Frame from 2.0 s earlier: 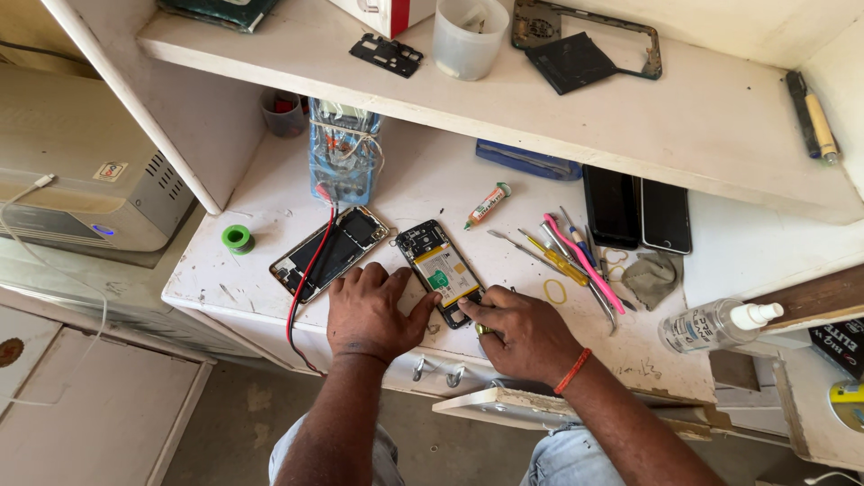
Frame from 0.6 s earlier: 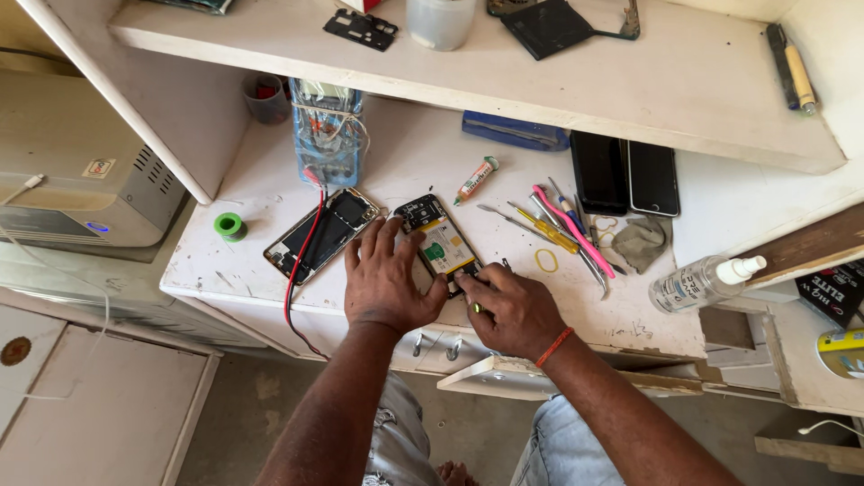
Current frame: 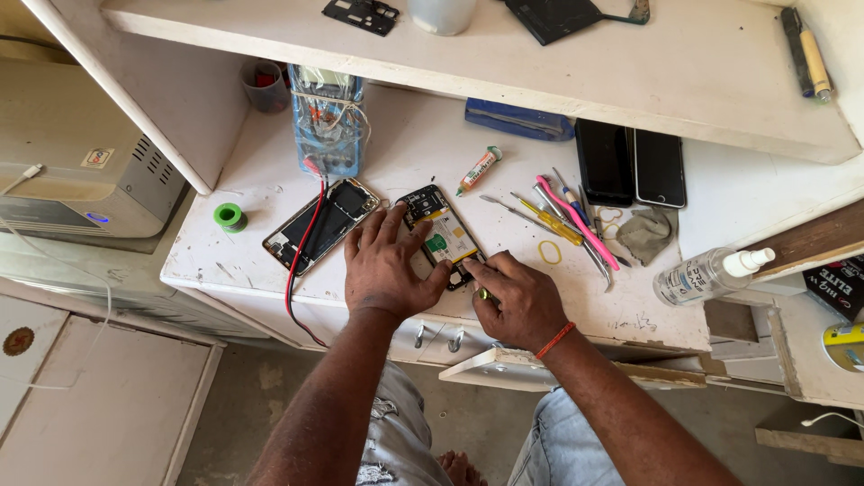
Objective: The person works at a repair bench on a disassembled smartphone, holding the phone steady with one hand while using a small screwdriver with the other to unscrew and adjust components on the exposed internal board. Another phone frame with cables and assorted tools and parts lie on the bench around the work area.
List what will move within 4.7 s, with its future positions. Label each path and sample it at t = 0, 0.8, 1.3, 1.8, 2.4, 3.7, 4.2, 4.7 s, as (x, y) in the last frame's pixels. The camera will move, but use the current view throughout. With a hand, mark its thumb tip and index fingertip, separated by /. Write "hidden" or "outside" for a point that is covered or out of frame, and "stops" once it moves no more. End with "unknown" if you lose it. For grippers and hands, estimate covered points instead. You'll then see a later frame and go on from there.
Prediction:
left hand: (444, 267)/(427, 224) (447, 269)/(417, 210) stops

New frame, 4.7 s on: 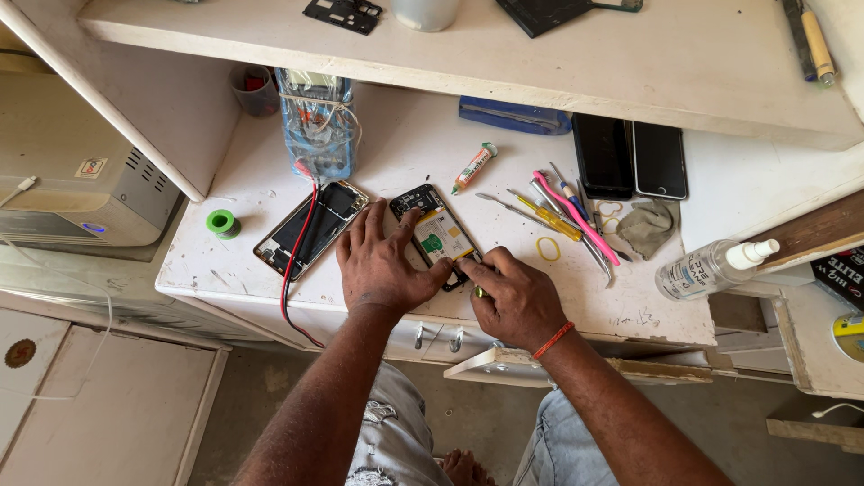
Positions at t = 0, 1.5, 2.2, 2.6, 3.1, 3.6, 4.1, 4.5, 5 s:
small yellow-green screwdriver: (479, 290) (477, 290) (477, 290) (481, 291) (527, 265) (550, 231) (562, 228) (532, 226) (502, 244)
right hand: (481, 292)/(462, 264) (479, 293)/(462, 263) (480, 293)/(461, 264) (481, 292)/(465, 262) (514, 249)/(499, 227) (541, 224)/(527, 214) (561, 220)/(540, 217) (528, 221)/(547, 188) (491, 246)/(525, 210)

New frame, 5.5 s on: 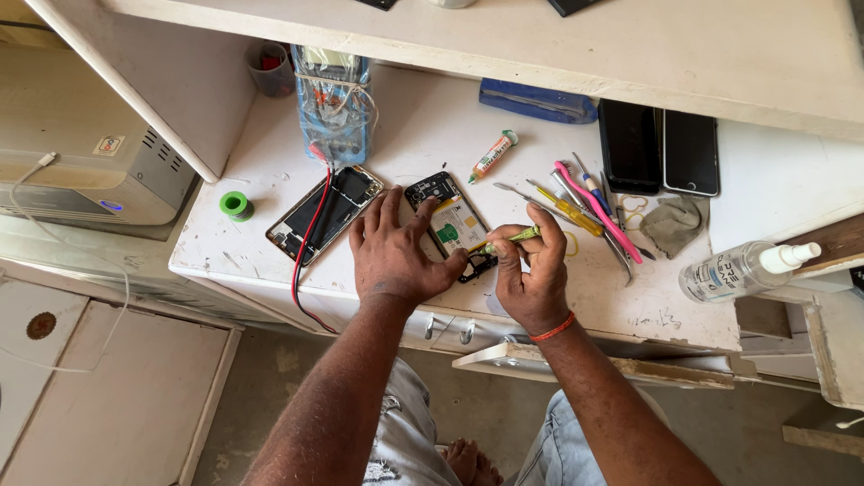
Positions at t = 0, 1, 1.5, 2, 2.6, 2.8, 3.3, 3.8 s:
small yellow-green screwdriver: (510, 240) (508, 241) (508, 242) (497, 236) (493, 225) stops
right hand: (499, 241)/(532, 208) (500, 241)/(529, 210) (500, 241)/(529, 210) (486, 239)/(510, 204) (480, 235)/(490, 193) (471, 235)/(488, 201) (480, 239)/(483, 200) (474, 228)/(476, 198)

